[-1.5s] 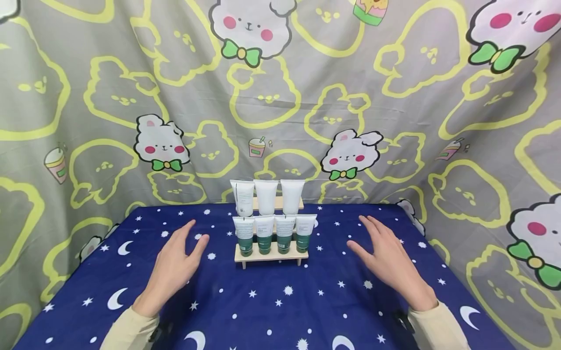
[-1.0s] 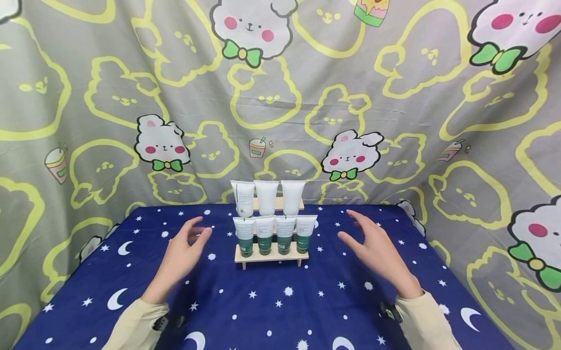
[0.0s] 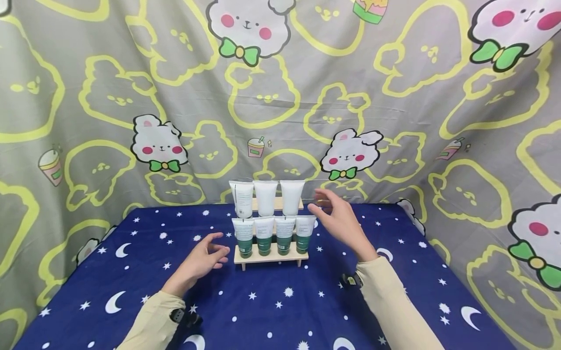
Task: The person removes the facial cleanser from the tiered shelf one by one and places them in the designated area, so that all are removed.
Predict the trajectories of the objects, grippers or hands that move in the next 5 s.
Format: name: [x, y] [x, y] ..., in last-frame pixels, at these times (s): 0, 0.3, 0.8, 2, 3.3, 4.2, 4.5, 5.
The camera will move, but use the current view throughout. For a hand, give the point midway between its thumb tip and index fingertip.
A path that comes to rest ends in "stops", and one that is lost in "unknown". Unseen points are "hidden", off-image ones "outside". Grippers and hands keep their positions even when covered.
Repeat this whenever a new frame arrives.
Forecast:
white cleanser tube with green cap: [291, 198] [291, 198] [291, 198] [291, 199] [325, 192] [325, 220] [322, 225] [318, 231]
left hand: [224, 243] [232, 250] [237, 254] stops
right hand: [312, 199] [308, 196] [301, 194] [291, 197] [333, 185] [331, 209] [328, 214] [324, 220]

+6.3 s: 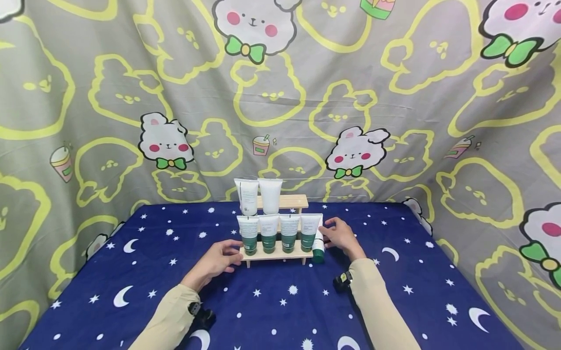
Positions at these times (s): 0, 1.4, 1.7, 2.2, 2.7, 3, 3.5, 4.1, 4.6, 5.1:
white cleanser tube with green cap: [270, 197] [270, 197] [270, 197] [270, 197] [270, 197] [270, 197] [270, 197] [271, 197] [275, 194] [291, 186]
right hand: [323, 229] [328, 199] [321, 192] [300, 192] [287, 191] [289, 191] [280, 187] [275, 193] [280, 188] [296, 174]

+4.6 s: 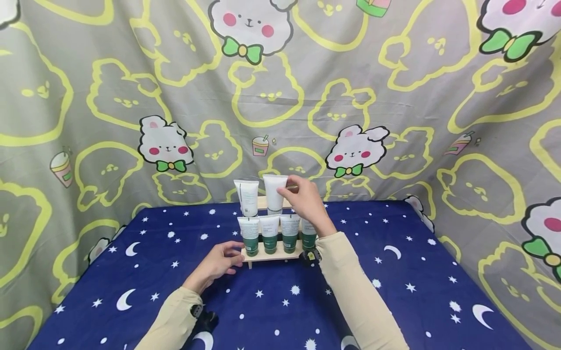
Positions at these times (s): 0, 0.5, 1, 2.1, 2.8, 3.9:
white cleanser tube with green cap: [275, 194] [291, 186] [309, 179] [340, 202] [343, 218] [340, 234]
right hand: [279, 188] [296, 174] [316, 168] [352, 185] [354, 199] [348, 216]

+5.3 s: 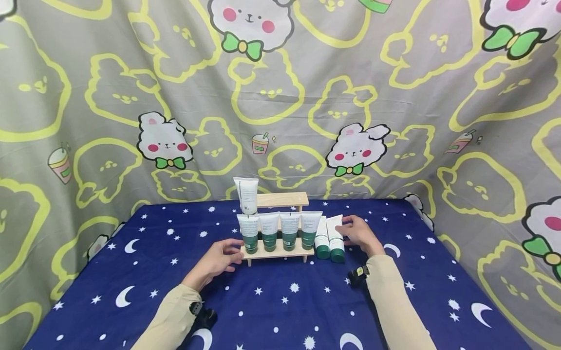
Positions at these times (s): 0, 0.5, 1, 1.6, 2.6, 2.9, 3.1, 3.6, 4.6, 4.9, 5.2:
white printed cleanser tube with green cap: [247, 196] [247, 196] [247, 196] [247, 196] [247, 196] [247, 196] [247, 196] [248, 196] [255, 188] [264, 167] [274, 147]
right hand: [340, 226] [342, 224] [342, 208] [328, 194] [277, 188] [264, 185] [258, 184] [250, 187] [258, 177] [268, 154] [280, 134]

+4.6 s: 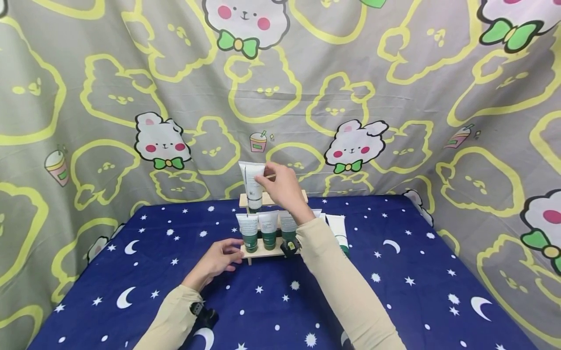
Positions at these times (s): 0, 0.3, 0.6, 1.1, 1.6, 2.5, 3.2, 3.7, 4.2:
white printed cleanser tube with green cap: [253, 187] [262, 166] [271, 146] [323, 132] [353, 166] [361, 208] [361, 225] [357, 234] [354, 240]
right hand: [256, 176] [265, 153] [277, 133] [336, 117] [369, 150] [378, 186] [372, 206] [368, 216] [361, 224]

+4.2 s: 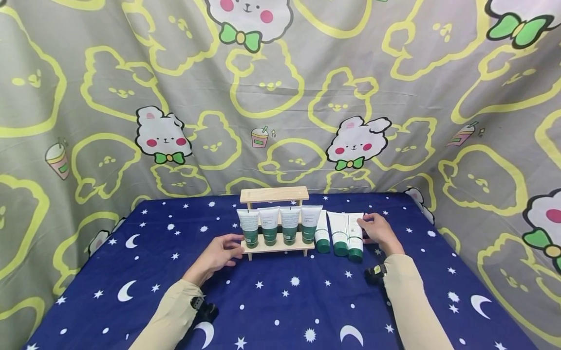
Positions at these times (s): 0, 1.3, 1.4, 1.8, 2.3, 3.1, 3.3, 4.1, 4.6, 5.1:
right hand: [362, 222] [355, 225] [355, 225] [356, 224] [354, 205] [333, 202] [327, 206] [316, 219] [316, 227] [317, 225]

